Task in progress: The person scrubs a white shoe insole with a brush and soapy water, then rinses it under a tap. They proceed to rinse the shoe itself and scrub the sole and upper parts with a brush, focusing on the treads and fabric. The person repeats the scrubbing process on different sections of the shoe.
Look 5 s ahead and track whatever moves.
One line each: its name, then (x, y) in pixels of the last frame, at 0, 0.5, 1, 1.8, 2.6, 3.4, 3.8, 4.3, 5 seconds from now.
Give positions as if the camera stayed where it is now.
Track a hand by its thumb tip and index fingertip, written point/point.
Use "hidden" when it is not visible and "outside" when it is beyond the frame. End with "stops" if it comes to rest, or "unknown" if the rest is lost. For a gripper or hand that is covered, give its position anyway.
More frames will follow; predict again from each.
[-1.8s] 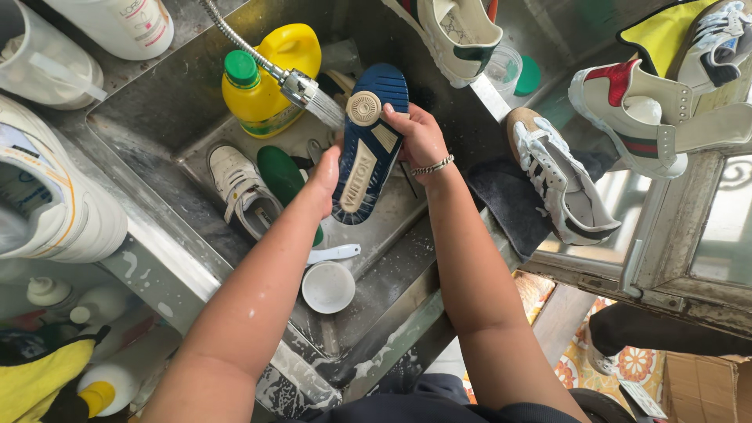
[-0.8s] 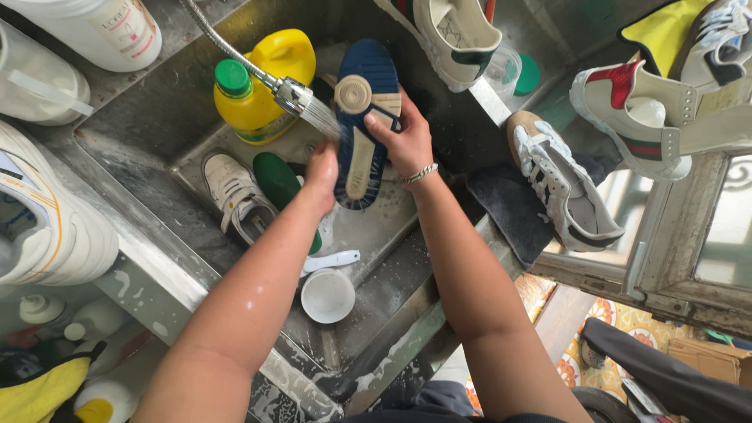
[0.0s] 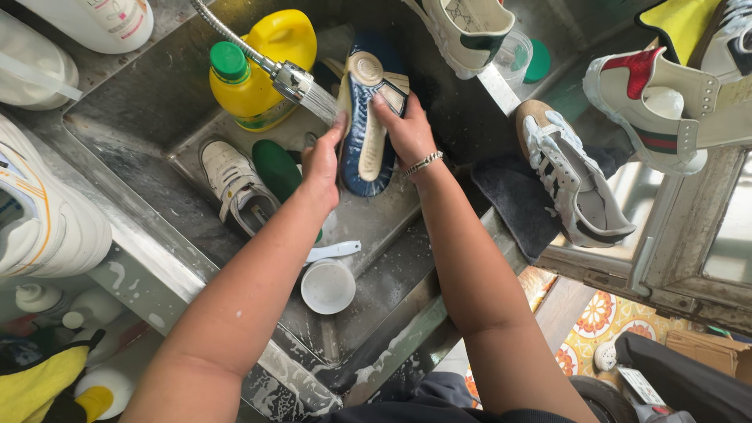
white sneaker with navy sole: (370, 120) (370, 109) (370, 116) (373, 117) (375, 120) (368, 134) (377, 139) (333, 120) (365, 108)
left hand: (341, 121)/(354, 130) (370, 122)/(363, 105) (360, 92)/(358, 134) (377, 106)/(373, 126) (386, 138)/(369, 127) (306, 119)/(306, 108) (332, 125)/(376, 130) (312, 131)/(322, 110) (342, 177)/(309, 86)
right hand: (375, 97)/(384, 90) (379, 97)/(370, 116) (377, 102)/(358, 122) (386, 98)/(365, 114) (388, 100)/(367, 108) (387, 151)/(375, 155) (414, 144)/(390, 145) (417, 116)/(373, 114) (393, 125)/(385, 101)

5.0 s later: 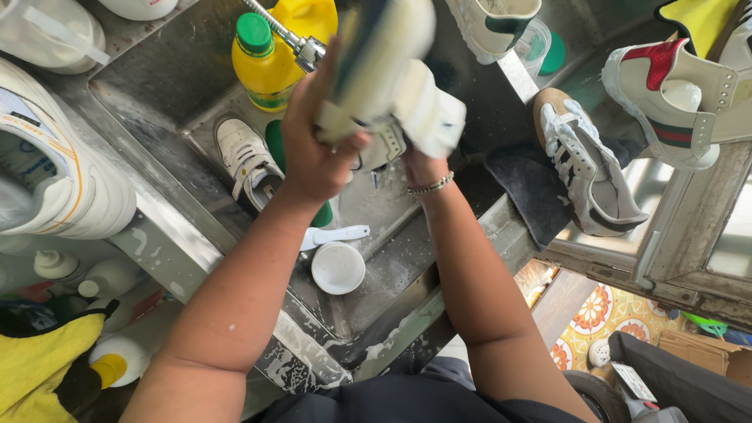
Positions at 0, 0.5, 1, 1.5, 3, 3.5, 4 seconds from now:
white sneaker with navy sole: (382, 82) (382, 103) (394, 95) (393, 101) (382, 122) (369, 129) (372, 152)
left hand: (362, 140)/(332, 51) (334, 103)/(347, 134) (389, 170)/(340, 54) (361, 119)/(375, 84) (363, 101)/(370, 103) (373, 108)/(366, 110) (350, 80)/(335, 85)
right hand: (406, 105)/(399, 82) (403, 142)/(389, 107) (405, 142)/(410, 74) (423, 134)/(398, 95) (413, 119)/(402, 122) (373, 129)/(371, 126) (361, 146)/(369, 145)

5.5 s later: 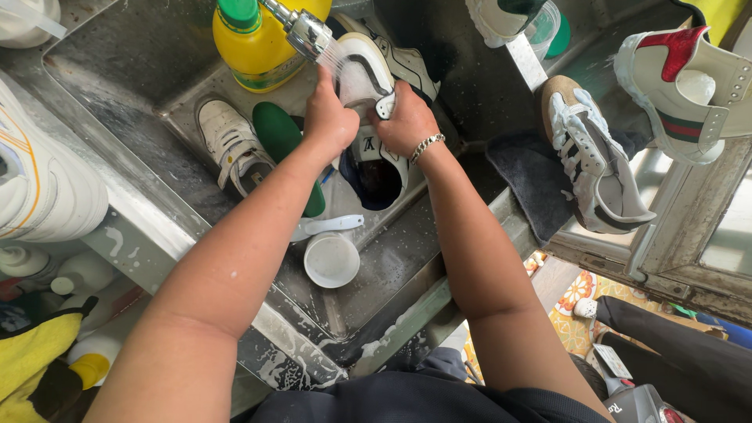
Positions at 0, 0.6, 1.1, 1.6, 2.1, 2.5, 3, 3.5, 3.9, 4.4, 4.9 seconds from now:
white sneaker with navy sole: (369, 120) (371, 121) (381, 99) (395, 84) (411, 74) (407, 72) (452, 66) (458, 66) (437, 71) (345, 125) (359, 292)
left hand: (344, 109)/(330, 58) (358, 100)/(331, 31) (362, 124)/(345, 63) (374, 90)/(368, 71) (365, 99)/(371, 114) (368, 126)/(382, 125) (390, 128)/(382, 84) (392, 109)/(383, 106) (379, 109)/(387, 107) (371, 113)/(381, 96) (327, 213)/(324, 187)
right hand: (369, 113)/(390, 93) (368, 118)/(387, 97) (386, 97)/(408, 80) (400, 77)/(433, 50) (416, 61)/(456, 47) (411, 66)/(458, 44) (445, 66)/(504, 53) (458, 68)/(509, 52) (436, 72)/(494, 46) (369, 146)/(402, 144) (398, 417)/(406, 305)

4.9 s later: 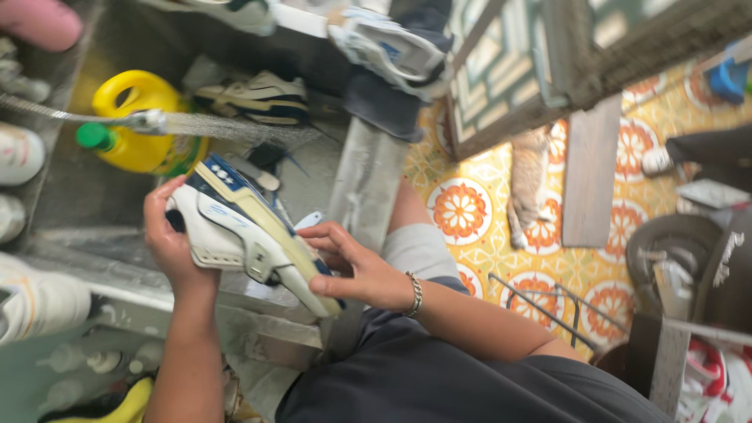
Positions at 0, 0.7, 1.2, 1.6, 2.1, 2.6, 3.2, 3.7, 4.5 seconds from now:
white sneaker with navy sole: (253, 237) (492, 217) (412, 158) hidden hidden hidden hidden hidden hidden
left hand: (204, 200)/(187, 184) (370, 238)/(329, 171) (394, 221)/(355, 155) (392, 218)/(360, 151) (396, 205)/(355, 141) (412, 204)/(383, 138) (367, 294)/(337, 250) (239, 269)/(207, 245) (193, 84)/(217, 94)
right hand: (316, 303)/(301, 228) (509, 235)/(509, 227) (417, 135)/(416, 138) (366, 110)/(365, 112) (433, 185)/(428, 182) (495, 236)/(493, 230) (426, 225)/(428, 204) (337, 226)/(330, 190) (336, 201)/(330, 187)

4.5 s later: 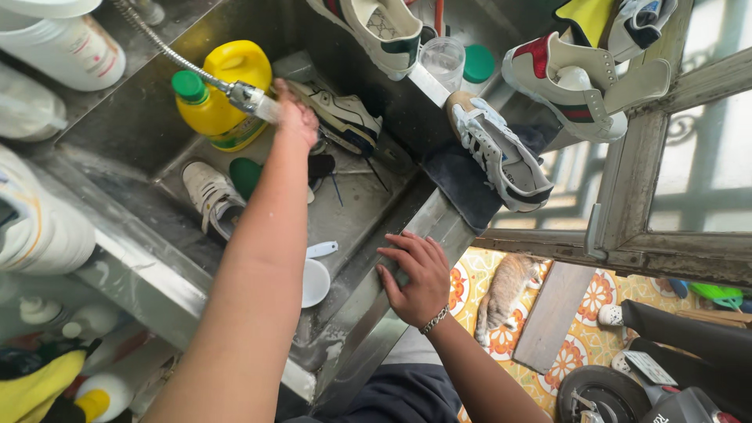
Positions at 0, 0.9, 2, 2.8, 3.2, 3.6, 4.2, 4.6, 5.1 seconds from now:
white sneaker with navy sole: (338, 118) (334, 109) (329, 231) (327, 194) (328, 193) (228, 251) (145, 300) (139, 284) (137, 282)
left hand: (279, 79)/(295, 96) (358, 111)/(347, 130) (334, 266)/(281, 239) (199, 43)/outside unknown
right hand: (380, 268)/(382, 252) (386, 264)/(385, 252) (332, 217)/(353, 188) (360, 154)/(350, 148) (362, 153)/(349, 149) (305, 186)/(289, 180) (309, 201)/(299, 188) (296, 208)/(304, 174) (292, 223)/(281, 186)

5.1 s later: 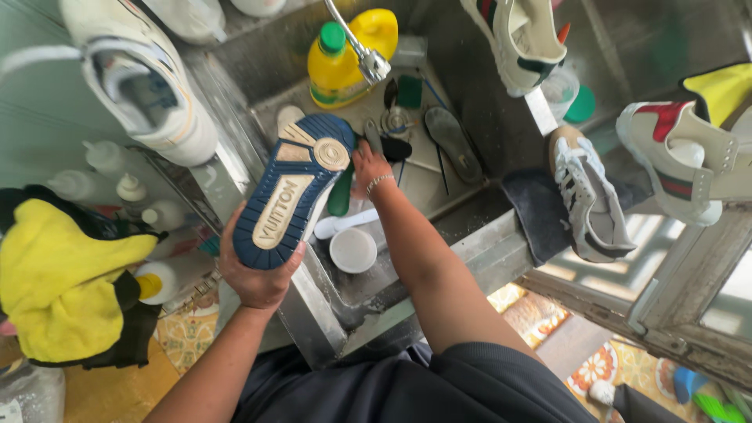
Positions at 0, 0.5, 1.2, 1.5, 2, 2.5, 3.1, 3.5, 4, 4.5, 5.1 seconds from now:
white sneaker with navy sole: (294, 190) (300, 195) (300, 205) (299, 214) (297, 227) (365, 324) (375, 305) (376, 305) (375, 298) (369, 293) (370, 292)
small white scrub brush: (372, 154) (384, 144) (342, 235) (347, 240) (355, 248) (433, 283) (427, 275) (403, 299) (394, 313) (386, 313) (393, 308)
left hand: (299, 244)/(246, 206) (307, 248)/(257, 205) (309, 251)/(259, 207) (309, 255)/(259, 210) (303, 269)/(256, 222) (351, 362)/(329, 312) (355, 362)/(364, 337) (354, 363)/(363, 343) (365, 345)/(345, 331) (364, 339)/(344, 287) (363, 338)/(345, 283)
right hand: (353, 195)/(356, 158) (382, 149)/(397, 129) (360, 250)/(359, 245) (350, 245)/(352, 240) (376, 247)/(379, 241) (440, 285)/(444, 261) (422, 283)/(424, 263) (404, 304)/(405, 282) (405, 319)/(401, 299) (397, 326)/(394, 299) (389, 319)/(390, 302)

